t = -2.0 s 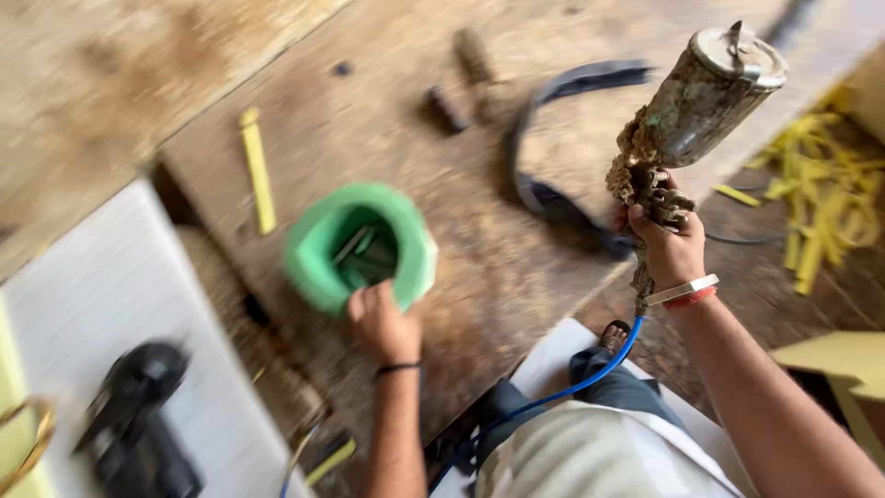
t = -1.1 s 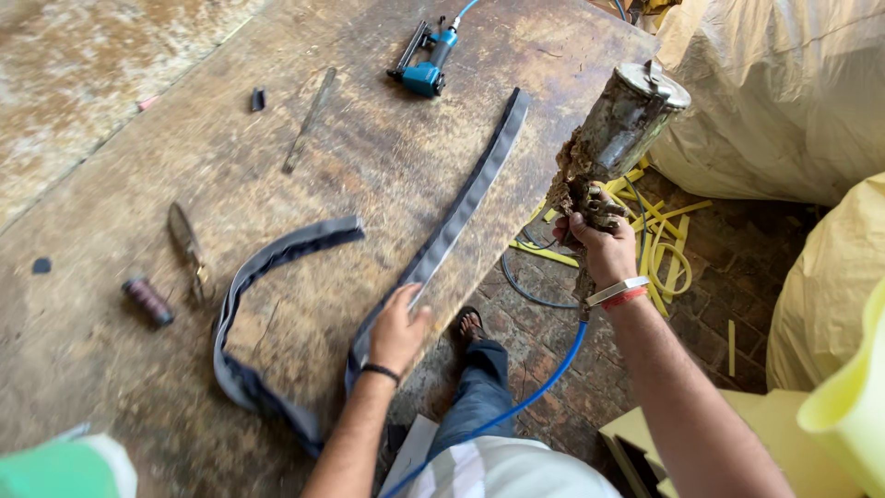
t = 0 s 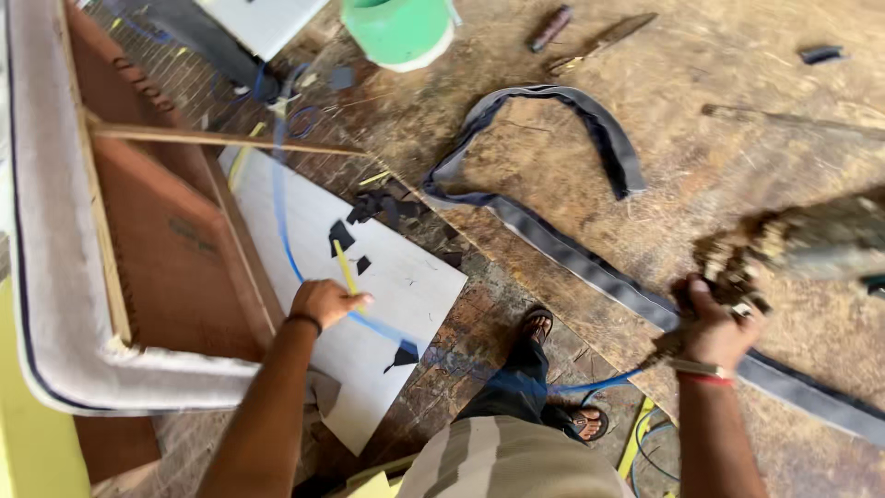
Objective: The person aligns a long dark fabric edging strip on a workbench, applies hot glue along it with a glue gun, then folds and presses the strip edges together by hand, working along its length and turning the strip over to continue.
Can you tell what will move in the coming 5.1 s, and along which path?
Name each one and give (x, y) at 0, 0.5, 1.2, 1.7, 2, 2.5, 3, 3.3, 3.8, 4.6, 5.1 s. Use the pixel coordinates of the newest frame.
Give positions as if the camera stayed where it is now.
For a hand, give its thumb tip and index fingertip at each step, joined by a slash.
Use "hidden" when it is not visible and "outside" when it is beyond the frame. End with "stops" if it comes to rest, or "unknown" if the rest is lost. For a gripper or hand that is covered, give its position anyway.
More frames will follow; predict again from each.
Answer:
metal glue spray gun: (774, 252) (850, 270) outside outside outside outside outside outside (867, 443) (769, 399) (736, 376)
long grey and navy fabric strip: (509, 212) (509, 212) (509, 212) (509, 212) (509, 212) (509, 212) (509, 212) (509, 212) (509, 212) (508, 239) (492, 230)
blue air hose: (339, 307) (365, 404) outside outside (563, 490) (574, 488) (528, 427) (520, 430) (496, 425) (440, 349) (434, 334)
left hand: (377, 310)/(353, 318) (437, 382)/(429, 395) (728, 452)/(777, 424) (719, 453)/(770, 426) (719, 453)/(770, 425) (718, 453)/(773, 422) (642, 408)/(673, 362) (638, 402)/(665, 355) (610, 367)/(627, 317) (559, 291)/(560, 277) (546, 280)/(545, 270)
right hand: (700, 282)/(720, 269) (758, 323)/(785, 303) outside (805, 497)/outside outside outside outside outside (753, 457)/(771, 455) (678, 415)/(695, 418) (638, 389)/(662, 387)

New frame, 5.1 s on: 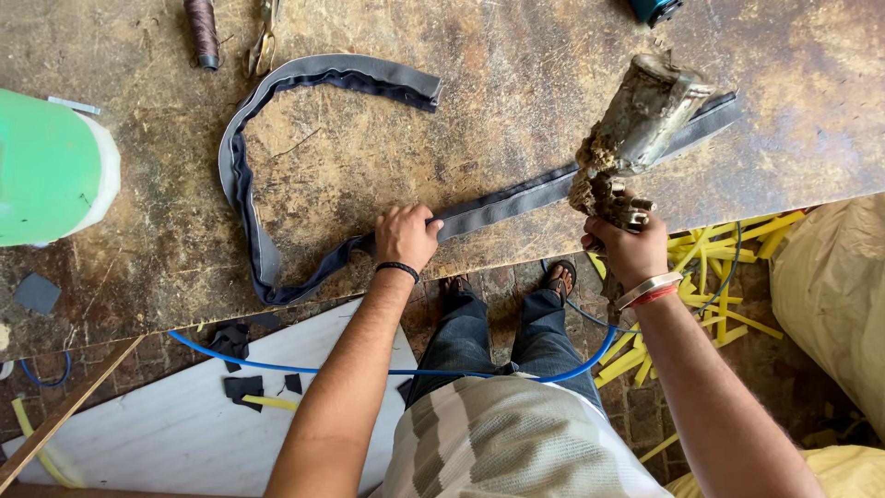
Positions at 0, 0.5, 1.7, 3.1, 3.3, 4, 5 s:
metal glue spray gun: (631, 144) (556, 166) (435, 216) outside outside outside outside
long grey and navy fabric strip: (362, 243) (346, 270) (286, 277) (278, 278) (278, 278) (278, 278) (368, 279)
blue air hose: (422, 372) (402, 366) (303, 422) outside outside outside outside
left hand: (439, 225)/(429, 220) (423, 232)/(408, 230) (353, 267)/(347, 265) outside outside (6, 290)/outside (432, 274)/(427, 254)
right hand: (589, 224)/(598, 204) (541, 244)/(548, 233) (442, 289)/(454, 268) (64, 303)/(75, 288) (90, 285)/(102, 272) (299, 253)/(306, 244) (462, 255)/(464, 247)

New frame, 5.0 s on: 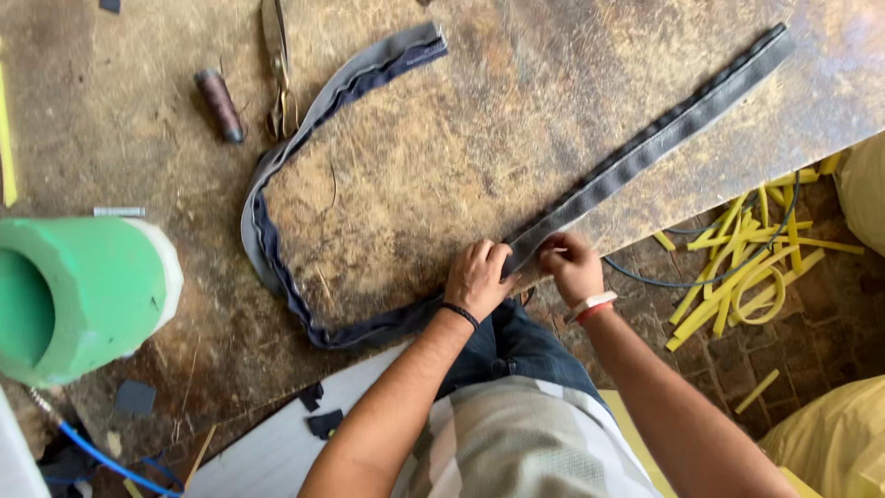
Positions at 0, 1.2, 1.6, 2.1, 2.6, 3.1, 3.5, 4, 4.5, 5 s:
long grey and navy fabric strip: (449, 293) (450, 293) (451, 285) (445, 276) (444, 283) (439, 269) (455, 252) (475, 244) (488, 252) (500, 248)
left hand: (515, 274)/(506, 254) (483, 276)/(473, 251) (464, 290)/(445, 261) (455, 284)/(447, 270) (454, 288)/(445, 277) (446, 264)/(450, 258) (445, 259)/(448, 256) (474, 238)/(477, 233) (489, 246)/(488, 245) (506, 243)/(493, 244)
right hand: (543, 247)/(542, 237) (529, 268)/(527, 252) (513, 261)/(490, 227) (478, 270)/(451, 231) (462, 267)/(467, 258) (460, 258)/(462, 247) (493, 233)/(488, 227) (497, 224)/(493, 217) (518, 227)/(514, 223) (512, 239)/(509, 230)

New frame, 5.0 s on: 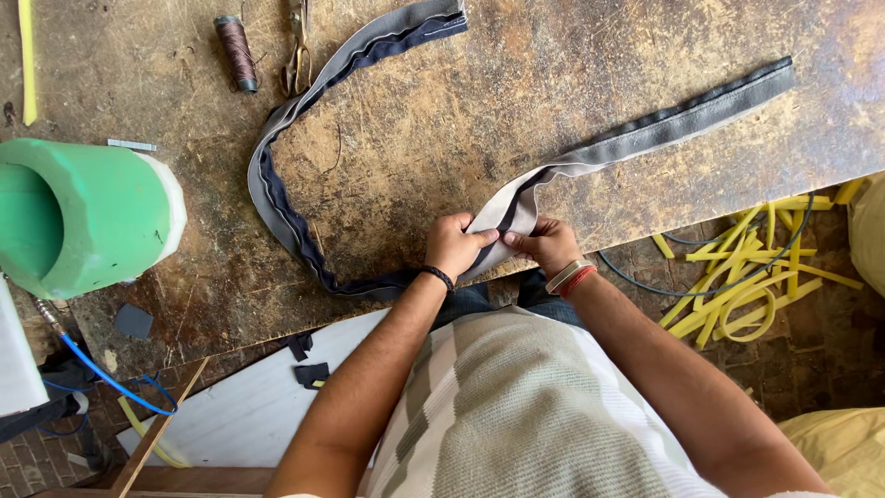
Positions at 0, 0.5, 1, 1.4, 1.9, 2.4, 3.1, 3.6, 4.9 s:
long grey and navy fabric strip: (491, 238) (493, 238) (503, 244) (510, 248) (514, 247) (513, 250) (518, 245) (511, 228) (311, 273)
left hand: (497, 234)/(485, 234) (502, 230)/(497, 234) (508, 236)/(505, 236) (516, 237)/(514, 237) (520, 232)/(518, 234) (520, 234)/(521, 231) (529, 228)/(528, 225) (513, 236)/(498, 234) (284, 308)/(276, 295)
right hand: (503, 231)/(501, 222) (502, 241)/(502, 233) (516, 228)/(508, 226) (520, 235)/(515, 229) (531, 229)/(523, 222) (533, 224)/(521, 226) (533, 233)/(522, 228) (527, 218)/(526, 203) (433, 196)/(429, 195)

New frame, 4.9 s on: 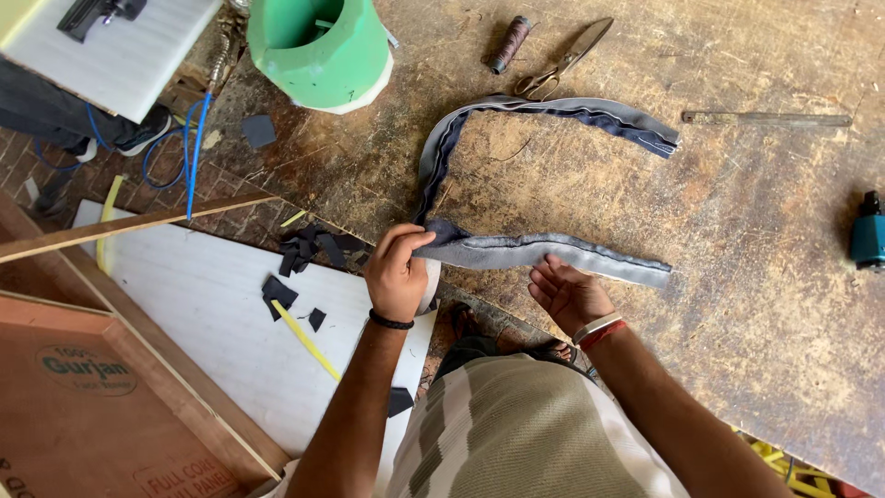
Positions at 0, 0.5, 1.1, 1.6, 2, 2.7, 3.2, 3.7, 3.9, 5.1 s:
long grey and navy fabric strip: (440, 241) (445, 227) (439, 261) (455, 259) (441, 244) (442, 244) (448, 247) (443, 248) (441, 248) (453, 261)
left hand: (414, 247)/(427, 234) (417, 225)/(436, 220) (459, 259)/(456, 266) (474, 258)/(466, 254) (457, 243)/(449, 237) (462, 256)/(450, 238) (466, 259)/(457, 242) (452, 255)/(450, 247) (439, 250)/(440, 248) (472, 271)/(468, 268)
right hand: (556, 266)/(551, 263) (473, 228)/(470, 224) (464, 253)/(462, 244) (481, 270)/(491, 259) (473, 267)/(474, 254) (474, 261)/(464, 242) (475, 267)/(453, 251) (470, 268)/(460, 252) (470, 263)/(466, 252) (490, 278)/(488, 263)

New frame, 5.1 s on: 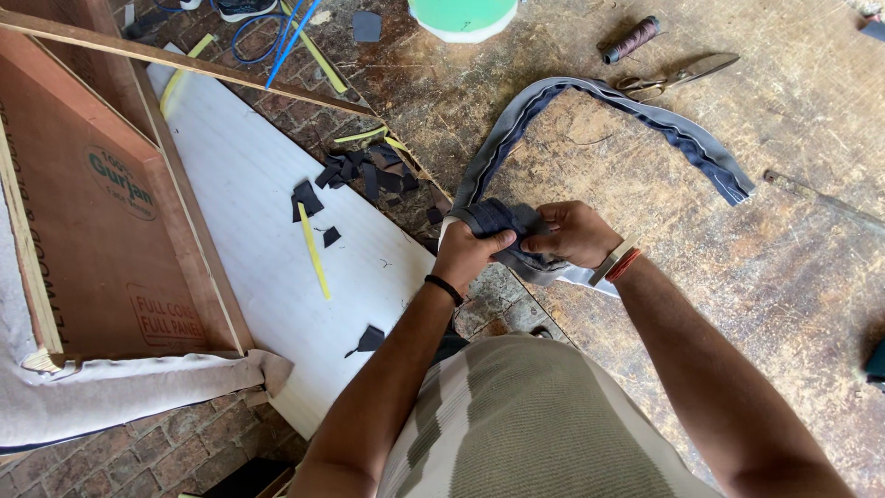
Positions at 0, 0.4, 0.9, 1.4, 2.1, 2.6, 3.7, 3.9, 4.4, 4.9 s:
left hand: (512, 237)/(508, 234) (510, 237)/(510, 237) (513, 245)/(511, 242) (513, 252)/(512, 249) (504, 248)/(508, 247) (494, 231)/(498, 242) (504, 233)/(506, 240) (500, 234)/(502, 242) (512, 238)/(512, 243) (515, 239)/(513, 241)
right hand: (526, 249)/(528, 237) (525, 247)/(522, 228) (535, 273)/(527, 252) (527, 278)/(521, 256) (533, 250)/(527, 238) (524, 258)/(524, 246) (532, 260)/(519, 242) (532, 264)/(523, 251) (529, 259)/(522, 239) (529, 246)/(520, 237)

